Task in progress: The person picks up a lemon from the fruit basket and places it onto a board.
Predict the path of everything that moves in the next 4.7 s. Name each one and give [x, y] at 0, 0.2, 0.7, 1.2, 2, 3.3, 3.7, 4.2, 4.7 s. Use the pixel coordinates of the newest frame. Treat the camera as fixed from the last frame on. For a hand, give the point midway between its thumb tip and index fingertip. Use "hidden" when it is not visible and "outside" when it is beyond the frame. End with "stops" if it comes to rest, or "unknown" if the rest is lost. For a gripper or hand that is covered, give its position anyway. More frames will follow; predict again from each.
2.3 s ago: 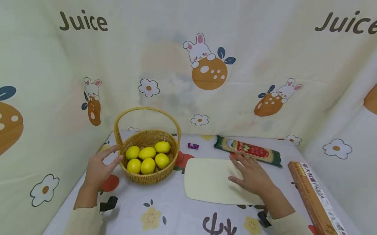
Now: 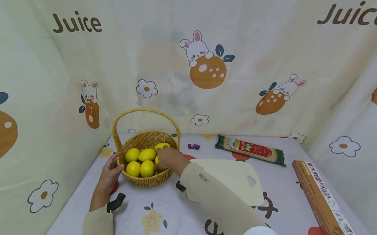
yellow lemon: [158, 161] [157, 160] [157, 158] [157, 158] [174, 157] [197, 163] [197, 163] [198, 163] [199, 161]
right hand: [164, 157] [165, 156] [165, 155] [165, 156] [180, 158] [203, 161] stops

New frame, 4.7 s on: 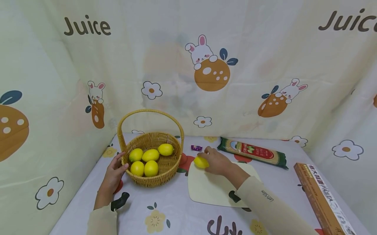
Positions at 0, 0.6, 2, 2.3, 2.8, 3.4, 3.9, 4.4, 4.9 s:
yellow lemon: [151, 168] [151, 168] [153, 165] [154, 165] [157, 163] [163, 159] [172, 161] [196, 162] [214, 164]
right hand: [207, 162] [188, 159] [159, 162] [160, 162] [165, 160] [171, 158] [180, 159] [203, 160] [220, 163]

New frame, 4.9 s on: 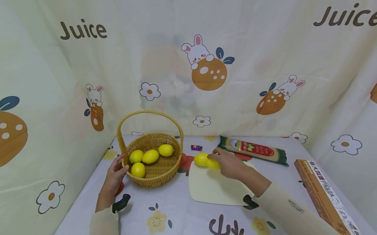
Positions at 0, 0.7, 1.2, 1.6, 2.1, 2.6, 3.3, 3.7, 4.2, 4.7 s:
yellow lemon: [214, 163] [225, 164] stops
right hand: [220, 162] [231, 160] [229, 160] [230, 160] [229, 160] [219, 158] [176, 161] [161, 163] [149, 162] [147, 165]

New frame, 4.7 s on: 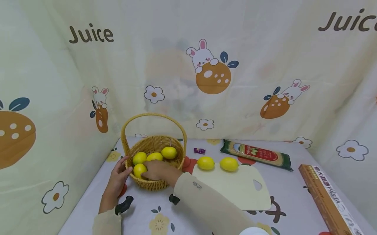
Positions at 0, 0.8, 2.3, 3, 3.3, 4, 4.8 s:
yellow lemon: [140, 170] [144, 173] [184, 164] [217, 162] [228, 162] [248, 165] [256, 169]
right hand: [150, 167] [150, 169] [188, 164] [221, 162] [231, 163] [250, 166] [255, 167]

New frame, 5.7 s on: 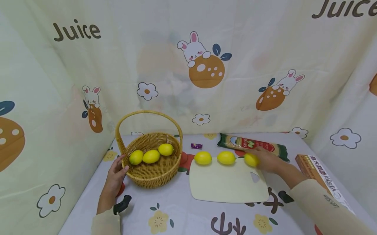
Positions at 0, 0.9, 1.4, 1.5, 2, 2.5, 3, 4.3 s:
right hand: [252, 157] [243, 160] [215, 158] [211, 158] [193, 159] [179, 159] [173, 160] [166, 151]

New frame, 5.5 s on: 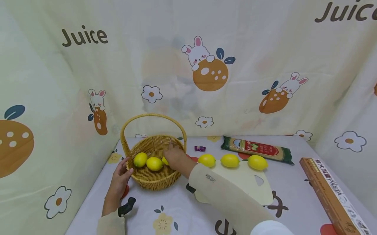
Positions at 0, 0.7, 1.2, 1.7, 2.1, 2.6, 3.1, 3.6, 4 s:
yellow lemon: [166, 160] [163, 160] [170, 164] [184, 172] [196, 180] [205, 187] stops
right hand: [175, 156] [172, 158] [178, 163] [190, 170] [200, 178] [211, 185] [213, 185] [213, 185] [211, 183]

